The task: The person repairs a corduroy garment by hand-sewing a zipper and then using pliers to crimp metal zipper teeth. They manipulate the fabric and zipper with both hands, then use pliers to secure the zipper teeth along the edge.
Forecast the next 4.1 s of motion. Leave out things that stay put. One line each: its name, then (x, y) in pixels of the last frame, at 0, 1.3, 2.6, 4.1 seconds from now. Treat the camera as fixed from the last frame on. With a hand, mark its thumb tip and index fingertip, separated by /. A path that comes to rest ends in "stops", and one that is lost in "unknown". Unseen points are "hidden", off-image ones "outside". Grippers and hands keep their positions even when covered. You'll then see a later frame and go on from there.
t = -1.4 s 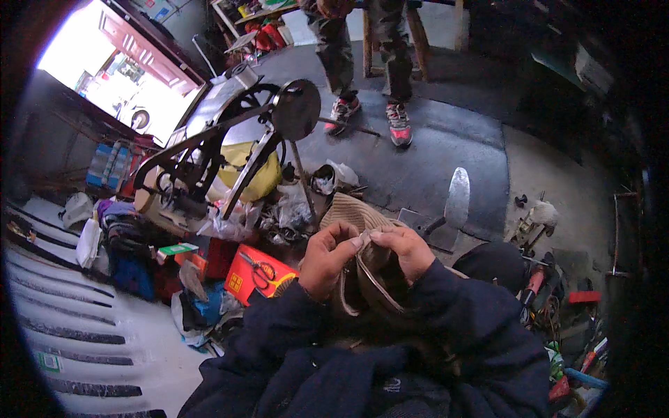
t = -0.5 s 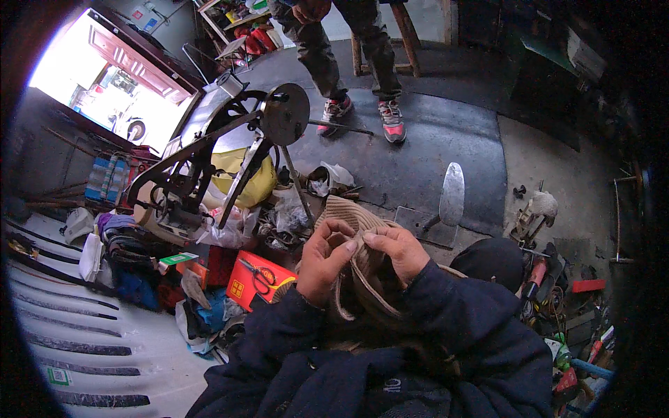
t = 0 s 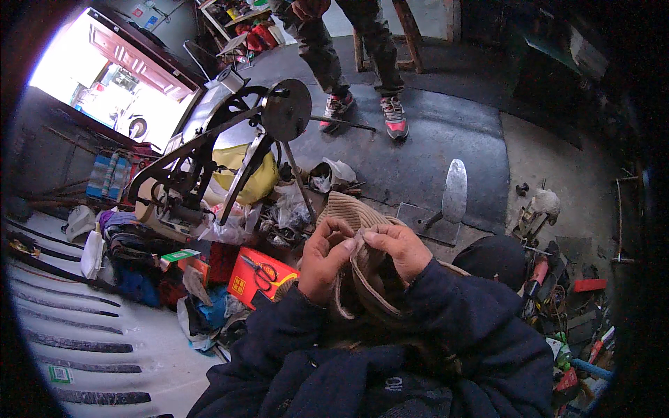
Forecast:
left hand: (352, 243)/(349, 233) (341, 244)/(341, 234) (337, 247)/(336, 239) (347, 253)/(353, 252)
right hand: (368, 233)/(359, 242) (355, 261)/(357, 254) (366, 242)/(362, 238) (368, 242)/(366, 241)

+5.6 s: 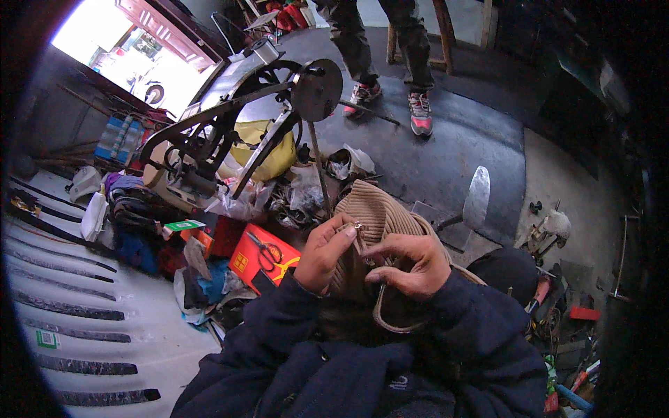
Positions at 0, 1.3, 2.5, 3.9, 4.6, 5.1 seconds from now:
beige corduroy garment with zipper: (371, 251) (377, 260) stops
left hand: (354, 229)/(363, 228) (365, 243)/(367, 221) (365, 247)/(372, 240) (363, 248)/(368, 225) (371, 252)/(375, 249) (373, 250)/(376, 247)
right hand: (378, 270)/(372, 257) (392, 250)/(387, 246) stops

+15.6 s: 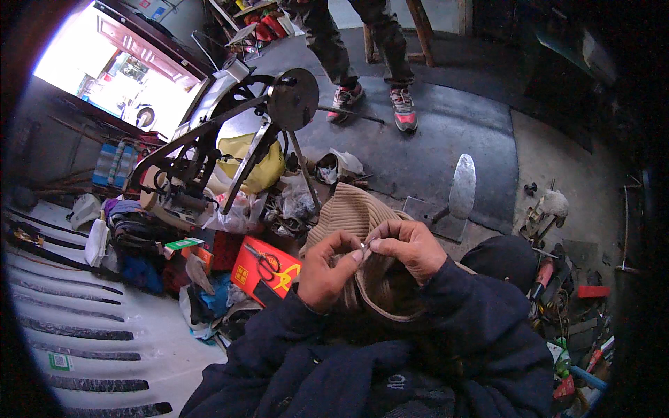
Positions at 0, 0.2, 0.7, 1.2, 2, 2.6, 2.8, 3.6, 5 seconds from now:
beige corduroy garment with zipper: (366, 263) (367, 264) (366, 264) (366, 264) (368, 263) (366, 263) (364, 264) (363, 256) (376, 247)
left hand: (360, 255)/(361, 252) (361, 255)/(362, 252) (361, 256)/(363, 253) (362, 256)/(364, 253) (363, 254)/(364, 252) (353, 250)/(361, 248) (340, 247)/(356, 243) (350, 250)/(351, 231) (366, 210)/(364, 189)
right hand: (375, 245)/(370, 242) (374, 248)/(370, 245) (372, 249)/(369, 247) (373, 251)/(370, 248) (375, 248)/(369, 247) (376, 245)/(368, 239) (373, 248)/(365, 229) (369, 240)/(362, 229) (384, 223)/(377, 215)

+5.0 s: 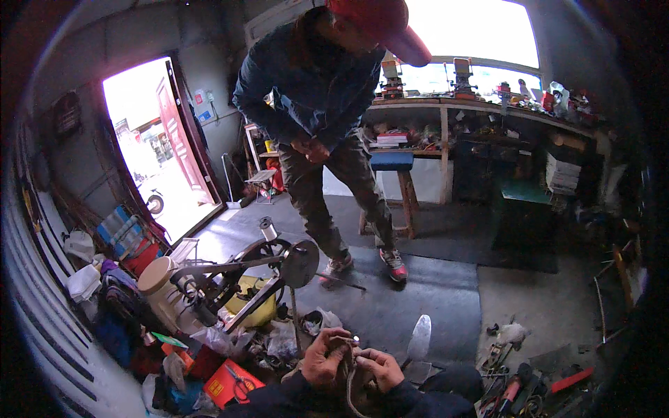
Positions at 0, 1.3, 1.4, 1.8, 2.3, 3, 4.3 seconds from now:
left hand: (344, 350)/(345, 337) (344, 359)/(348, 360) (341, 360)/(347, 361) (340, 361)/(350, 356) (344, 364)/(351, 345) (340, 361)/(346, 348) (346, 366)/(350, 348)
right hand: (356, 361)/(351, 356) (356, 367)/(354, 368) (357, 367)/(355, 367) (360, 363)/(356, 362) (355, 366)/(353, 363) (353, 371)/(353, 371) (354, 372)/(349, 362)

